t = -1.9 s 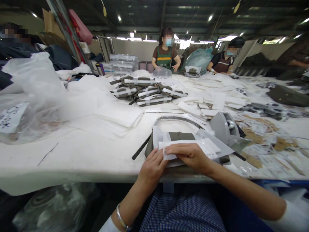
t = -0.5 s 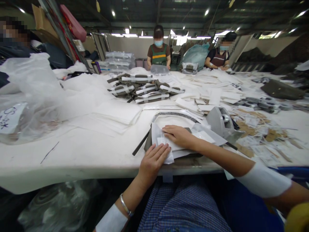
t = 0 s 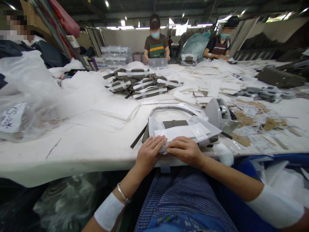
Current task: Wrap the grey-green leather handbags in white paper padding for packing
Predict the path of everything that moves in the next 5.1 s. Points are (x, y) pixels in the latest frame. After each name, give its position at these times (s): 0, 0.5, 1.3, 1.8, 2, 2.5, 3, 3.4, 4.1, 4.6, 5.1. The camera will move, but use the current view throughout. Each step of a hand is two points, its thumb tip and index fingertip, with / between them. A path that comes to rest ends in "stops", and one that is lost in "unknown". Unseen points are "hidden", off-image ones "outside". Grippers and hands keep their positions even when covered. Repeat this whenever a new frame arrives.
small white padding strip: (165, 168) (165, 168) (169, 176) (164, 140) (164, 141) (164, 140) (163, 137) (163, 138) (164, 139) (162, 138) (160, 138)
left hand: (163, 151)/(167, 140) (161, 149)/(168, 141) (161, 148)/(168, 141) (159, 146)/(163, 144) (158, 146)/(162, 142) (160, 146)/(166, 140) (159, 147)/(165, 138) (159, 147)/(165, 138) (160, 146)/(165, 138) (159, 146)/(163, 138) (160, 147)/(160, 138)
right hand: (171, 150)/(167, 151) (178, 164)/(169, 162) (171, 171)/(164, 171) (164, 136)/(162, 137) (162, 137)/(162, 138) (158, 135)/(161, 132) (222, 108)/(221, 107) (226, 108)/(225, 113) (238, 130)/(238, 131) (242, 137)/(237, 135) (167, 143)/(169, 141)

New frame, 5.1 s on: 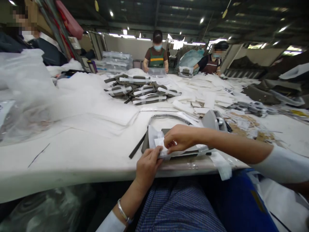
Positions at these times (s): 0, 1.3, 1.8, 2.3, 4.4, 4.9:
grey-green handbag with white padding: (175, 142) (174, 141) (168, 141) (169, 143) hidden (160, 131)
left hand: (160, 157)/(161, 147) (161, 156)/(166, 151) unknown
right hand: (170, 153)/(171, 151) (157, 129)/(157, 126) (160, 146)/(152, 125) (180, 128)/(178, 122) (265, 125)/(261, 126) (279, 104)/(264, 109)

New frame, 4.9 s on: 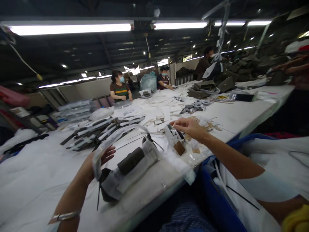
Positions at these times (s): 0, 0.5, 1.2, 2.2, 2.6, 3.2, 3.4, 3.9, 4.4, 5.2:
grey-green handbag with white padding: (129, 169) (130, 165) (118, 160) stops
brown hang tag with string: (179, 148) (167, 154) (149, 165) (152, 172) (146, 164) (139, 179) (135, 180) (141, 178) (142, 178) hidden
left hand: (107, 148)/(110, 146) (128, 147)/(129, 139) (144, 151)/(144, 152) (140, 151)/(142, 154) (139, 157)/(142, 160) (128, 156)/(130, 162) (129, 156)/(131, 163) (135, 158)/(135, 164) (133, 157)/(134, 165) unknown
right hand: (174, 127)/(174, 129) (148, 141)/(149, 143) (149, 162)/(150, 162) (163, 171)/(160, 168) (146, 175)/(148, 153) (144, 169)/(141, 168) (144, 169)/(140, 169) (146, 170)/(144, 170) (153, 177)/(148, 169) (148, 174)/(146, 172)

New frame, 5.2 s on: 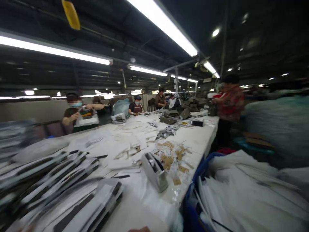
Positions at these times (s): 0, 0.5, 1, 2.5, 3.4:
grey-green handbag with white padding: (87, 209) (87, 209) hidden outside outside

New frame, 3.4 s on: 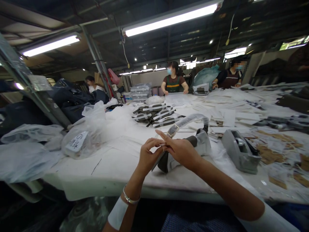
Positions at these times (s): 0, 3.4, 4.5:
brown hang tag with string: (162, 148) hidden (161, 166)
coiled wrapped shoulder strap: hidden (243, 124) (184, 122)
right hand: (166, 147)/(159, 130) (247, 130)/(242, 127) (182, 132)/(178, 127)

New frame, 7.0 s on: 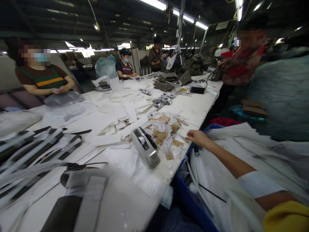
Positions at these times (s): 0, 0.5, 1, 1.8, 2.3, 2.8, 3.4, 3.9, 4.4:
brown paper strip: (182, 137) (186, 138) (183, 135) outside outside hidden hidden hidden hidden
right hand: (186, 138)/(187, 137) (189, 141)/(191, 142) (193, 143)/(191, 145) outside unknown

